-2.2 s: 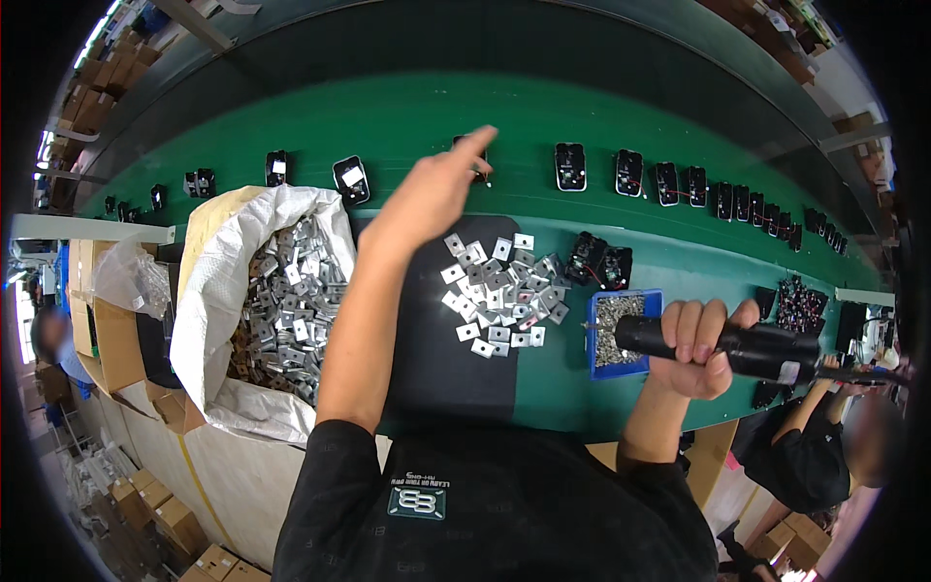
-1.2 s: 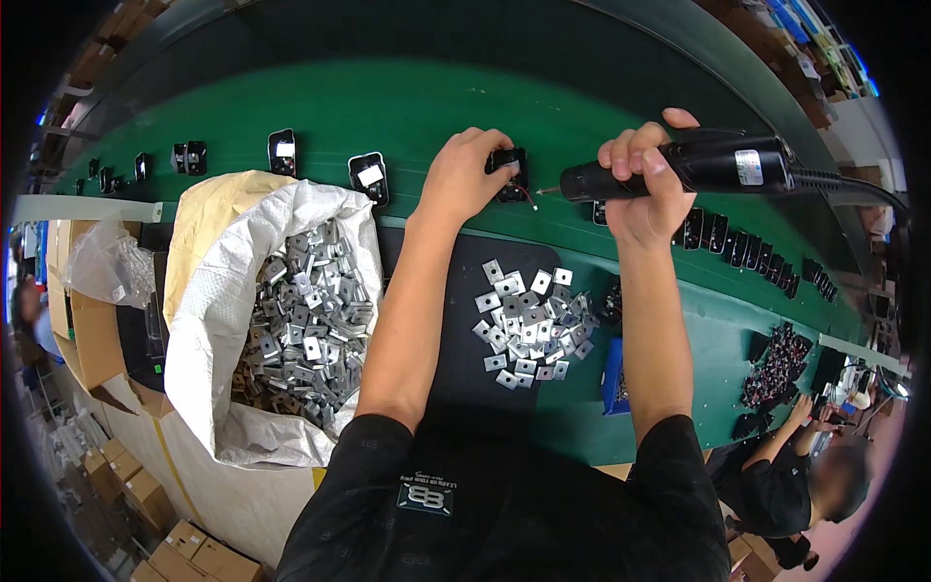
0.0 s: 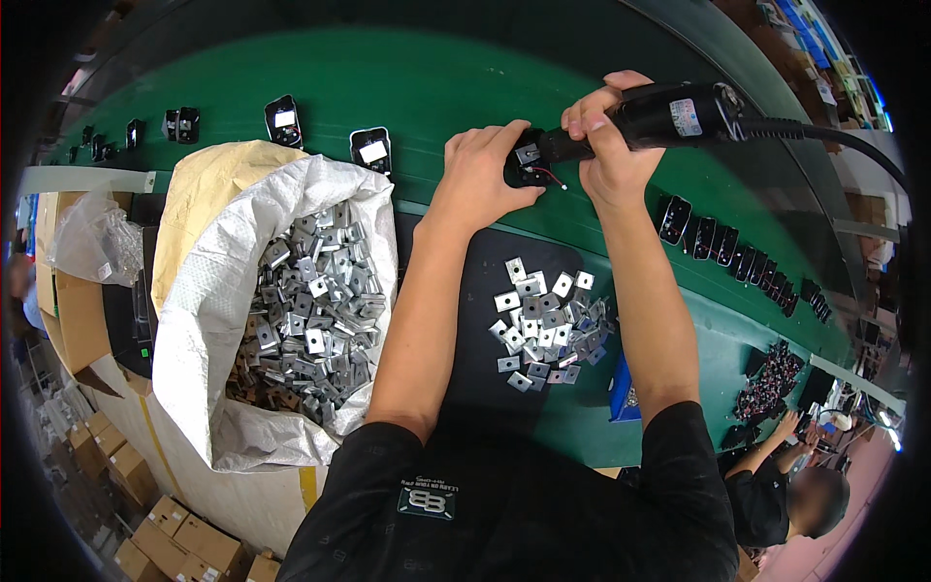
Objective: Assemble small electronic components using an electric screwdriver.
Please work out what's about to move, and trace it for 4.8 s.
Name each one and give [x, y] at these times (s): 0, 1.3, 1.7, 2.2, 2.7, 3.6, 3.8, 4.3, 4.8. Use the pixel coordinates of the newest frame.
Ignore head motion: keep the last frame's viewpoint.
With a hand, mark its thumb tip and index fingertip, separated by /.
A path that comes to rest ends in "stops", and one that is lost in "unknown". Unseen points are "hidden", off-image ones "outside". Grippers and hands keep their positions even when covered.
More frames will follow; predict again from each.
black electric screwdriver: [643, 122] [741, 455] [734, 463] [746, 458] [746, 470] [715, 499] [713, 500] [703, 491] [707, 453]
black plastic electronic housing: [528, 160] [456, 126] stops
small metal bracket: [528, 153] [456, 119] stops
small silver screw: hidden hidden hidden hidden hidden [608, 421] [623, 437] [620, 429] [615, 402]
left hand: [533, 190]/[525, 127] [638, 366]/[643, 359] [631, 379]/[635, 374] [646, 382]/[651, 380] [650, 394]/[665, 389] [601, 425]/[625, 412] [598, 422]/[619, 410] [585, 413]/[608, 404] [563, 369]/[585, 347]
right hand: [585, 116]/[605, 78] [736, 446]/[767, 416] [721, 455]/[747, 423] [739, 452]/[764, 419] [738, 465]/[768, 436] [714, 529]/[760, 502] [710, 530]/[756, 504] [687, 518]/[739, 495] [701, 479]/[743, 444]

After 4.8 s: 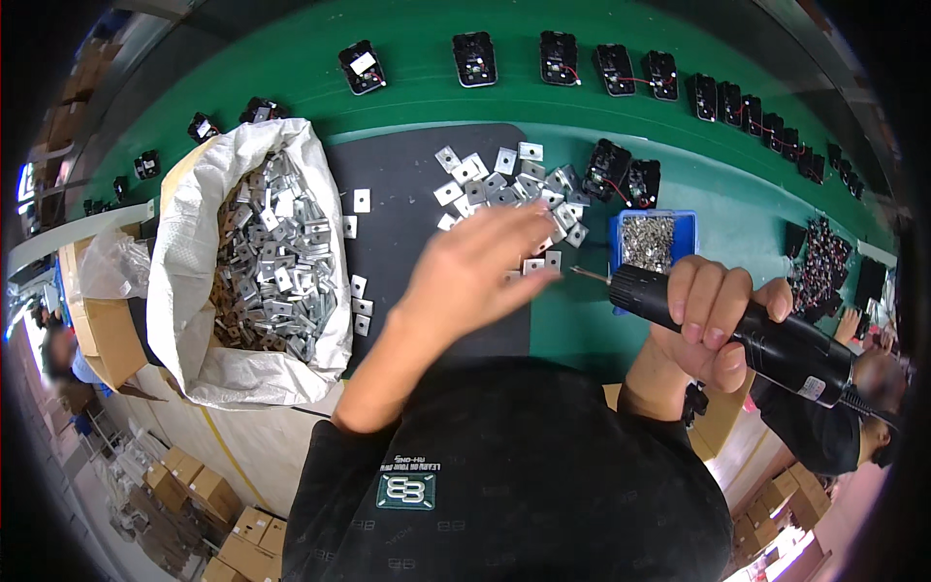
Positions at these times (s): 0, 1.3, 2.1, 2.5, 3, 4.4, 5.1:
black electric screwdriver: [733, 329] [748, 298] [771, 361] [764, 378] [749, 367] [813, 369] [810, 385]
black plastic electronic housing: [474, 60] [448, 65] [558, 244] [562, 252] [564, 260] [363, 75] [363, 75]
small metal bracket: hidden [447, 63] [557, 228] [563, 232] hidden [365, 70] [365, 70]
small silver screw: [575, 269] [600, 239] [568, 244] [572, 260] hidden hidden hidden
left hand: [528, 255]/[540, 220] [442, 64]/[429, 19] [551, 277]/[568, 184] [558, 287]/[584, 194] [564, 290]/[598, 206] [646, 265]/[651, 260] [656, 266]/[668, 258]
right hand: [731, 371]/[786, 310] [738, 328]/[779, 278] [779, 438]/[867, 383] [750, 416]/[843, 366] [700, 393]/[777, 365] [813, 372]/[855, 335] [808, 394]/[854, 358]

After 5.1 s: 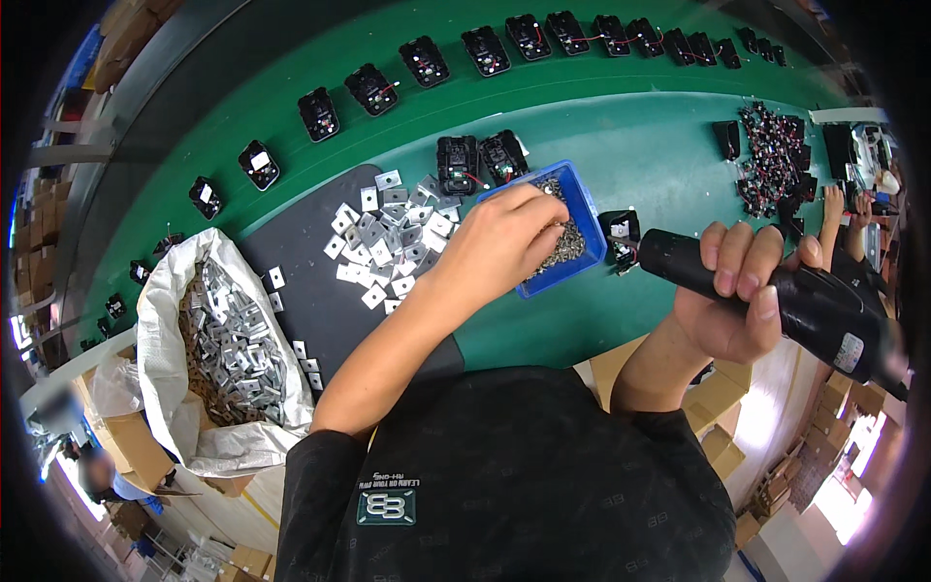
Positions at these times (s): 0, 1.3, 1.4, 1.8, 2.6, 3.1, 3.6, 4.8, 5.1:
black electric screwdriver: [765, 294] [628, 294] [623, 284] [638, 279] [634, 247] [632, 258] [605, 293] [587, 292] [696, 248]
black plastic electronic housing: [319, 113] [319, 113] [319, 113] [319, 113] [319, 113] [261, 137] [442, 252] [447, 251] [255, 164]
small metal bracket: hidden hidden hidden [346, 219] [296, 121] [273, 134] [436, 240] [274, 170] [251, 161]
small silver screw: hidden [461, 273] [447, 268] [454, 264] [458, 243] [449, 256] [395, 250] hidden hidden
left hand: [551, 233]/[559, 220] [463, 289]/[475, 242] [417, 267]/[414, 223] [344, 227]/[335, 217] [295, 125]/[288, 101] [306, 158]/[268, 113] [475, 288]/[441, 193] [464, 279]/[448, 192] [285, 175]/[251, 141]
right hand: [765, 306]/[819, 232] [637, 361]/[702, 291] [638, 352]/[697, 275] [636, 331]/[695, 258] [612, 297]/[664, 229] [620, 311]/[669, 238] [656, 394]/[776, 280] [581, 381]/[692, 325] [680, 251]/[744, 179]

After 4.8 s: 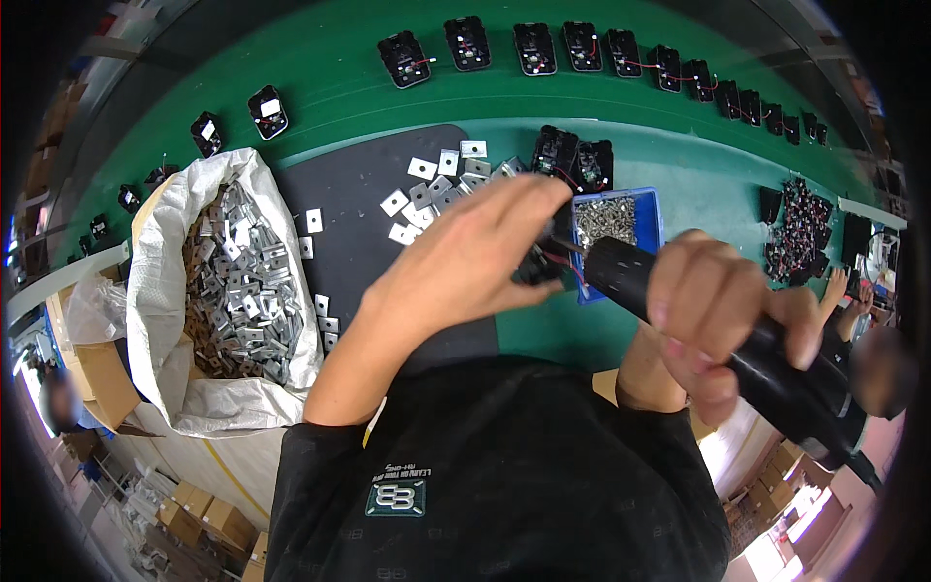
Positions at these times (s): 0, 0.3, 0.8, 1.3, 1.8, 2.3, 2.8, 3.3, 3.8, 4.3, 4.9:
black electric screwdriver: [730, 338] [765, 309] [778, 333] [787, 356] [789, 370] [760, 384] [749, 378] [742, 346] [728, 331] [738, 346] [728, 338]
black plastic electronic housing: [545, 247] [321, 92] [275, 111] stops
black plastic electronic housing: [404, 60] [404, 60] [404, 60] [404, 60] [404, 60] [404, 60] [404, 60] [349, 70] [341, 210] [343, 201] [346, 191]
small metal bracket: [343, 102] [314, 87] [276, 106] stops
small metal bracket: hidden hidden hidden hidden hidden hidden hidden hidden hidden [401, 208] [347, 195]
small silver screw: hidden hidden hidden hidden [647, 263] [607, 293] [589, 281] [586, 277] [559, 270] [570, 276] [557, 274]
left hand: [537, 274]/[556, 188] [346, 114]/[317, 65] [598, 235]/[598, 228] [609, 242]/[609, 239] [626, 260]/[634, 247] [573, 293]/[575, 269] [567, 298]/[574, 237] [367, 94]/[339, 43] [377, 218]/[363, 165] [396, 210]/[388, 200] [339, 200]/[330, 189]
right hand: [707, 404]/[796, 378] [752, 308]/[811, 271] [772, 332]/[813, 293] [792, 375]/[833, 341] [800, 409]/[840, 377] [784, 445]/[841, 403] [746, 449]/[806, 439] [742, 403]/[801, 365] [738, 389]/[792, 343] [737, 400]/[789, 354] [731, 392]/[783, 345]

